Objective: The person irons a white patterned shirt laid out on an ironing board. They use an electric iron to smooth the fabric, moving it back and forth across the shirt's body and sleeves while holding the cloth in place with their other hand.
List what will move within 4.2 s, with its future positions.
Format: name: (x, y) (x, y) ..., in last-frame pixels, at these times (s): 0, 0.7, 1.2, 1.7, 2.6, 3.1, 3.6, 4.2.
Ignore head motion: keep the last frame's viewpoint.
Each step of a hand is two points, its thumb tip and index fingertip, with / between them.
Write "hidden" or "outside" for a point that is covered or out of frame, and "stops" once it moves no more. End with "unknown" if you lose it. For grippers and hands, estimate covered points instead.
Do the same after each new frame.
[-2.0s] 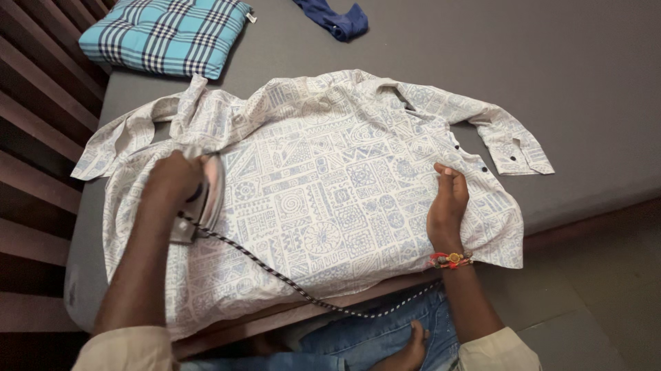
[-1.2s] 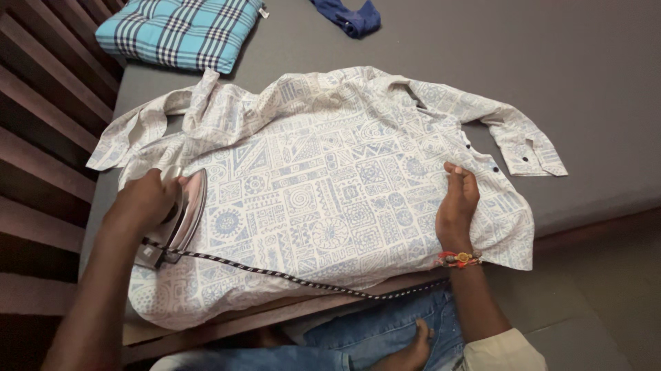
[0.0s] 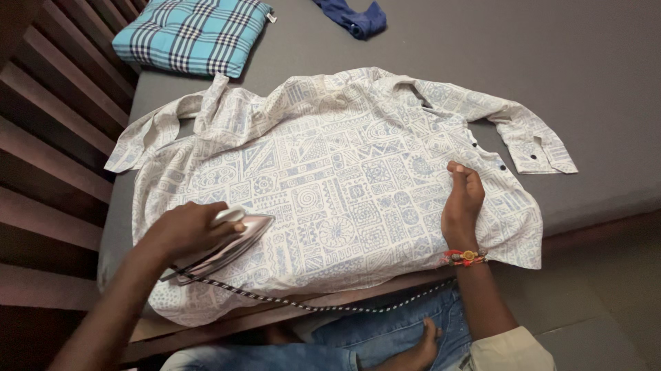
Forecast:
pink electric iron with braided cord: (222, 247) (361, 250) (372, 250) (231, 270) (255, 229) (314, 201) (354, 201) (402, 216)
left hand: (240, 229)/(230, 221) (401, 237)/(374, 229) (411, 233)/(381, 225) (246, 241)/(230, 251) (270, 200)/(253, 206) (335, 171)/(313, 177) (387, 179)/(360, 180) (442, 192)/(412, 188)
right hand: (461, 169)/(450, 168) (461, 169)/(451, 168) (464, 170)/(453, 169) (463, 170)/(452, 170) (353, 201)/(357, 184) (386, 193)/(396, 165) (439, 165)/(432, 161) (510, 165)/(485, 159)

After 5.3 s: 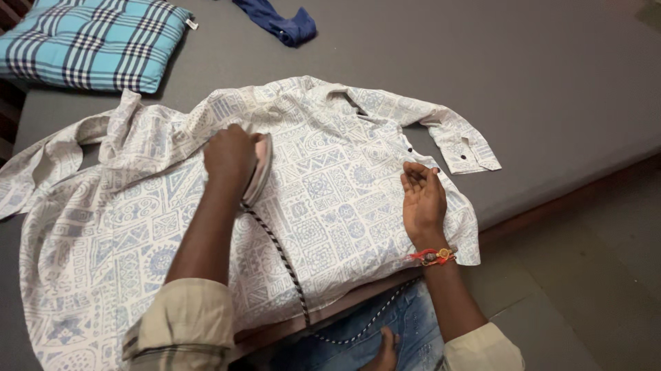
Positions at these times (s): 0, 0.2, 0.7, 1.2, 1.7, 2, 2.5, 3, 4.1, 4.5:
pink electric iron with braided cord: (249, 173) (232, 174) (239, 184) (292, 213) (355, 250) (354, 237) (313, 186) (272, 163) (180, 196) (129, 225)
left hand: (260, 135)/(239, 149) (242, 136)/(217, 146) (253, 149)/(237, 155) (319, 190)/(299, 199) (391, 235)/(363, 225) (381, 215)/(358, 210) (336, 155)/(311, 163) (286, 126)/(260, 132) (185, 154)/(158, 165) (130, 181)/(102, 196)

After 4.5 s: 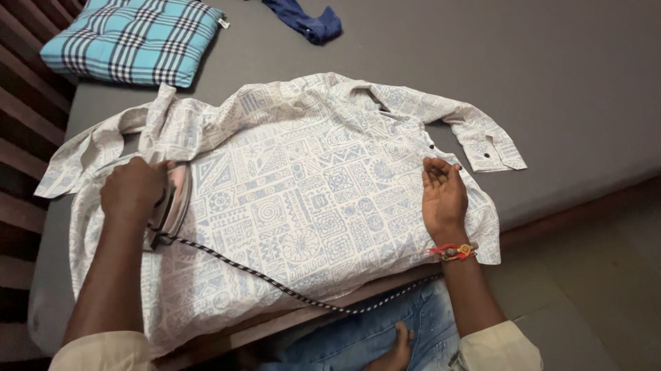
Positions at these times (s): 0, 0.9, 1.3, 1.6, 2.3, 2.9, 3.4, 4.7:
pink electric iron with braided cord: (166, 204) (133, 231) (115, 247) (105, 270) (133, 298) (187, 308) (206, 265) (301, 281)
left hand: (170, 163)/(144, 176) (129, 187)/(104, 202) (110, 205)/(83, 220) (105, 227)/(79, 242) (143, 271)/(130, 262) (208, 290)/(188, 292) (223, 241)/(205, 247) (327, 263)/(308, 263)

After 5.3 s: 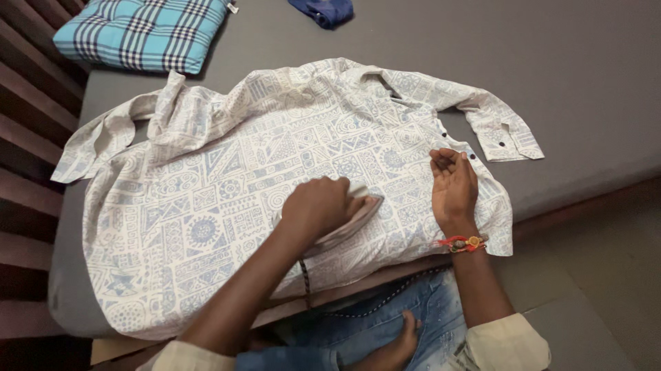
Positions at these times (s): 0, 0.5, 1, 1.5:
pink electric iron with braided cord: (338, 221) (299, 170) (306, 172) (372, 210)
left hand: (366, 199)/(339, 205) (316, 136)/(297, 158) (325, 141)/(305, 154) (411, 189)/(379, 197)

